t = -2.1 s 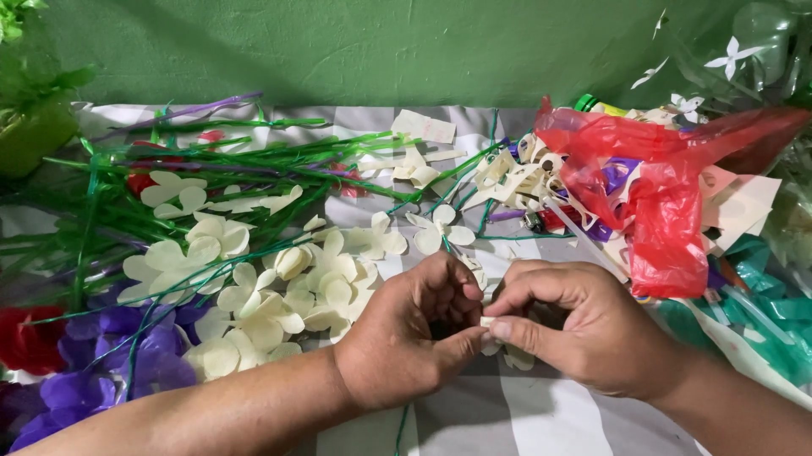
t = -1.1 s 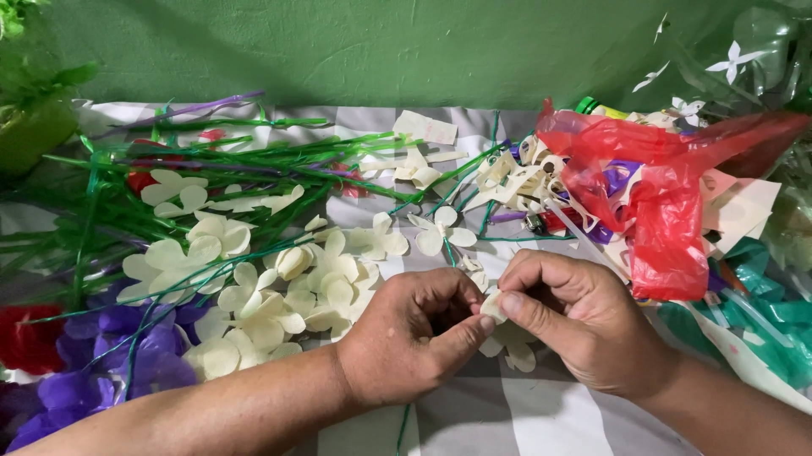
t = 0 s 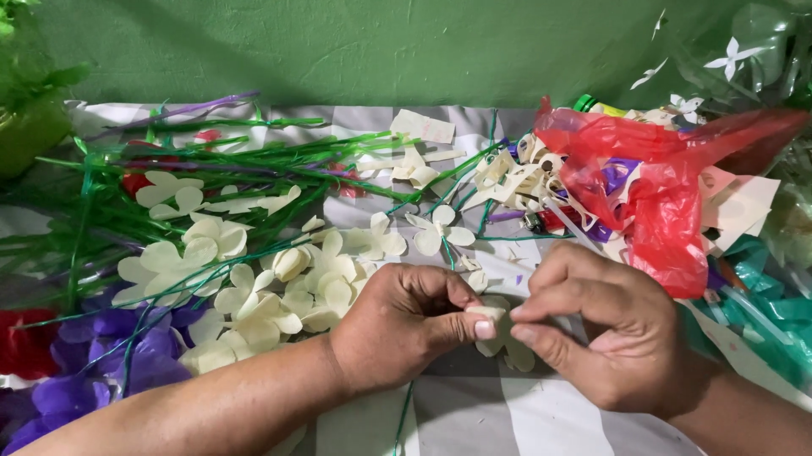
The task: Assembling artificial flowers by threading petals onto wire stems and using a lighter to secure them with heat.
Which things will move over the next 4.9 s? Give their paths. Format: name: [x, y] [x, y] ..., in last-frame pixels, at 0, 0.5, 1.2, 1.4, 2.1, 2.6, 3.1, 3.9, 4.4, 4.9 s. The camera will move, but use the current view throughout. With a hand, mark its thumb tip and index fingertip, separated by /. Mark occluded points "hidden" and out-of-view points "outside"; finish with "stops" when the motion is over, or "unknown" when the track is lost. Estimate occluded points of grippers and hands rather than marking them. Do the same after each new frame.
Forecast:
cream petal cutout: [486, 314] [489, 327] [492, 341] [490, 342] [489, 325] [487, 322] [488, 324] [494, 327] stops
left hand: [492, 328]/[475, 327] [497, 349]/[481, 337] [501, 361]/[483, 347] [503, 360]/[486, 348] [496, 344]/[472, 337] [494, 336]/[473, 333] [498, 340]/[471, 339] [502, 340]/[489, 335] [499, 331]/[490, 333] [503, 339]/[489, 333]
right hand: [517, 335]/[518, 318] [499, 349]/[503, 331] [506, 360]/[505, 354] [505, 357]/[513, 357] [548, 362]/[591, 376] [499, 351]/[506, 341] [518, 359]/[528, 365] [510, 336]/[507, 322] [508, 333]/[510, 324] [512, 320]/[516, 325]

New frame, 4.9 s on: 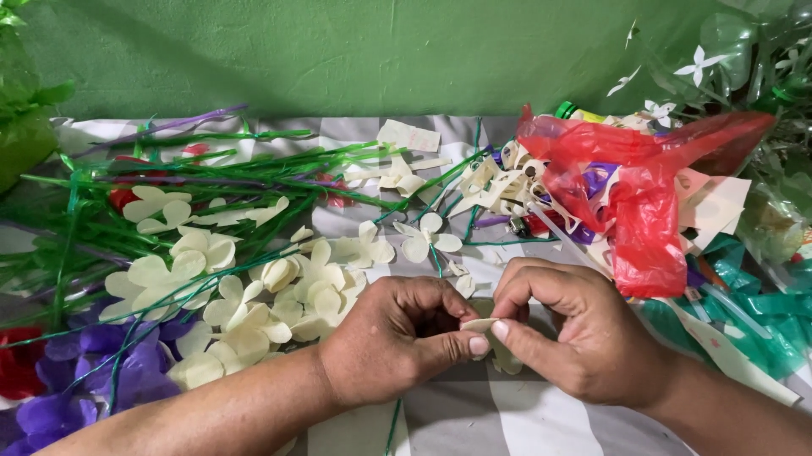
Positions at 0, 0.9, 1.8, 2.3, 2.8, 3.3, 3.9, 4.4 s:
cream petal cutout: [478, 326] [468, 312] [465, 308] [480, 366] [460, 316] [448, 290] [444, 287] [453, 298]
yellow-handled scissors: hidden [586, 289] [563, 270] [507, 289] [495, 287] [521, 279] [524, 321] [519, 332]
left hand: [487, 342]/[474, 338] [472, 319]/[457, 331] [471, 313]/[460, 322] [485, 378]/[480, 374] [465, 325]/[467, 325] [453, 299]/[450, 307] [448, 298]/[444, 310] [458, 307]/[452, 322]
right hand: [495, 324]/[499, 328] [585, 318]/[590, 290] [559, 272]/[563, 270] [504, 298]/[497, 277] [506, 336]/[466, 272] [523, 310]/[502, 298] [554, 355]/[526, 340] [547, 378]/[519, 343]

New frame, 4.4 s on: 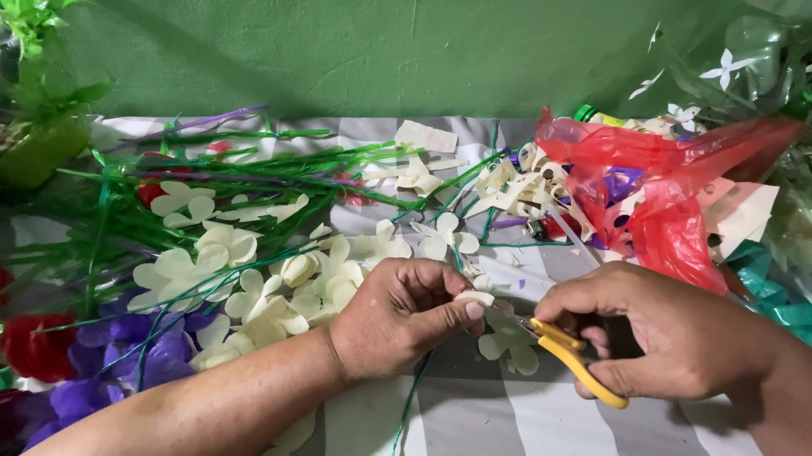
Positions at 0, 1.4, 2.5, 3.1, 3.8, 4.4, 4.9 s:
cream petal cutout: [476, 298] [478, 305] [479, 310] [484, 281] [480, 277] stops
yellow-handled scissors: [546, 333] [542, 336] [571, 251] stops
green wire stem with cream tip: [420, 367] [420, 367] [420, 367] [420, 367] [464, 379] [648, 272] [673, 248]
left hand: [481, 306]/[474, 321] [484, 315]/[472, 329] [495, 329]/[458, 324] [468, 281]/[457, 290] [460, 271]/[456, 284] [464, 272]/[460, 284] [465, 277]/[453, 283]
right hand: [571, 381]/[541, 345] [565, 380]/[550, 360] [544, 290]/[536, 264] [517, 300]/[510, 293] [504, 340]/[487, 353] [682, 288]/[675, 265] [711, 264]/[697, 241]

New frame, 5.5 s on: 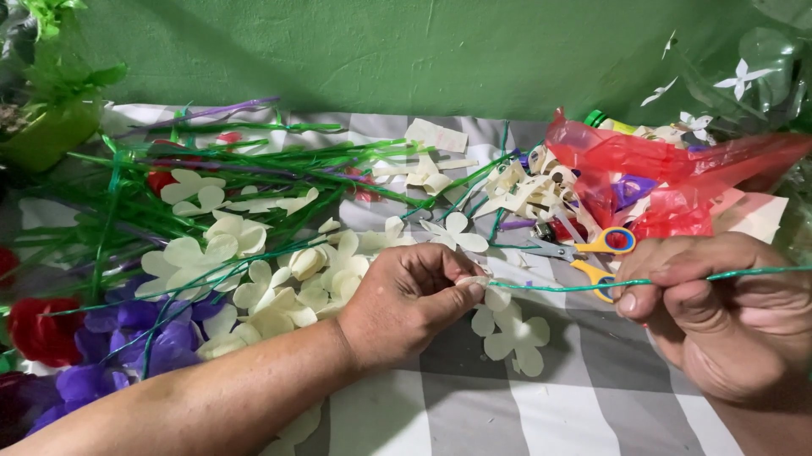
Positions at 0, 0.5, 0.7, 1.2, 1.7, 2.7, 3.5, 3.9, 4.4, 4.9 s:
cream petal cutout: [488, 289] [498, 297] [501, 307] [503, 314] [517, 310] [508, 295] [597, 268] [619, 256] [650, 245] [576, 322]
green wire stem with cream tip: [660, 281] [659, 292] [662, 295] [665, 317] [661, 259] [618, 237] [622, 274] [646, 283] [647, 284] [639, 327]
left hand: [479, 288]/[461, 293] [486, 294]/[473, 307] [489, 300]/[475, 314] [494, 314]/[484, 319] [497, 321]/[505, 316] [488, 318]/[479, 299] [495, 328]/[501, 320] [477, 314]/[499, 318] [430, 282]/[449, 283] [519, 344]/[530, 337]
right hand: [689, 294]/[669, 276] [668, 308]/[647, 290] [659, 311]/[634, 294] [594, 320]/[584, 316] [548, 292]/[530, 282] [538, 299]/[523, 272] [562, 307]/[544, 264] [593, 275]/[589, 266] [624, 268]/[611, 271] [538, 343]/[548, 358]

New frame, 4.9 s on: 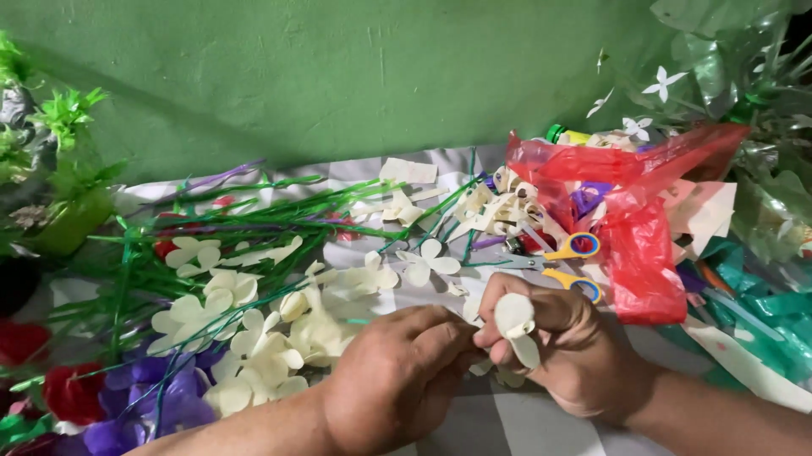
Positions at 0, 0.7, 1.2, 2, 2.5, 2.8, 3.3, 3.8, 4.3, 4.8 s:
cream petal cutout: [518, 327] [469, 305] [468, 307] [477, 327] [475, 336] [468, 326] [451, 283] [450, 287] [449, 287] [462, 320]
green wire stem with cream tip: [478, 324] [335, 340] [466, 313] [462, 333] [466, 338] [466, 329] [448, 286] [446, 289] [448, 290] [460, 322]
translucent glue stick: [538, 238] [538, 238] [538, 238] [538, 238] [538, 238] [538, 238] [538, 238] [538, 238] [534, 241] [543, 257]
cream cutout scrap: hidden hidden hidden hidden hidden hidden hidden hidden [535, 217] [518, 221]
left hand: [467, 353]/[476, 345] [444, 323]/[443, 325] [451, 324]/[447, 333] [459, 343]/[464, 344] [460, 343]/[465, 350] [462, 335]/[466, 343] [444, 310]/[441, 322] [440, 312]/[436, 324] [441, 312]/[437, 324] [453, 335]/[455, 349]
right hand: [488, 351]/[494, 363] [510, 322]/[468, 296] [480, 336]/[468, 323] [478, 340]/[456, 315] [475, 338]/[459, 330] [485, 327]/[460, 305] [584, 248]/[577, 245] [544, 285]/[539, 259] [537, 258]/[545, 250] [541, 247]/[543, 252]

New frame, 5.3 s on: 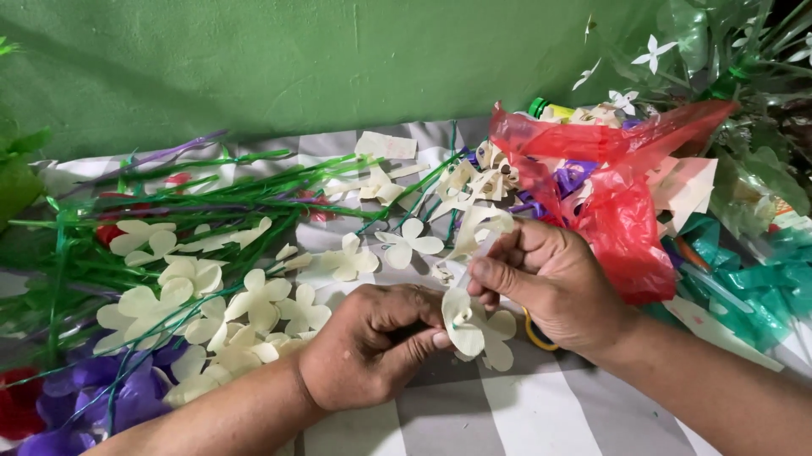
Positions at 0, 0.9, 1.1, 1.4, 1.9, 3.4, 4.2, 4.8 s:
cream petal cutout: [462, 322] [448, 308] [444, 302] [438, 288] [439, 287] [441, 288] [447, 296] [443, 289]
green wire stem with cream tip: [458, 323] [445, 306] [438, 300] [433, 286] [434, 287] [437, 288] [444, 295] [439, 290]
translucent glue stick: [480, 260] [486, 270] [477, 260] [465, 245] [464, 244] [472, 242] [481, 246] [471, 238]
red lighter: [516, 223] [516, 223] [516, 223] [516, 223] hidden [558, 174] [542, 237] [534, 203]
cream cutout scrap: [483, 228] [539, 240] [584, 176] [642, 106] hidden hidden hidden hidden
left hand: [451, 336]/[450, 342] [439, 321]/[435, 338] [435, 314]/[431, 337] [430, 305]/[429, 322] [432, 303]/[429, 320] [433, 305]/[422, 323] [435, 312]/[428, 316] [433, 306]/[427, 315]
right hand: [478, 269]/[483, 273] [548, 225]/[531, 216] [599, 169]/[590, 154] [694, 117]/[661, 81] [518, 278]/[501, 215] [562, 178]/[547, 184] [541, 209]/[524, 255] [522, 223]/[526, 213]

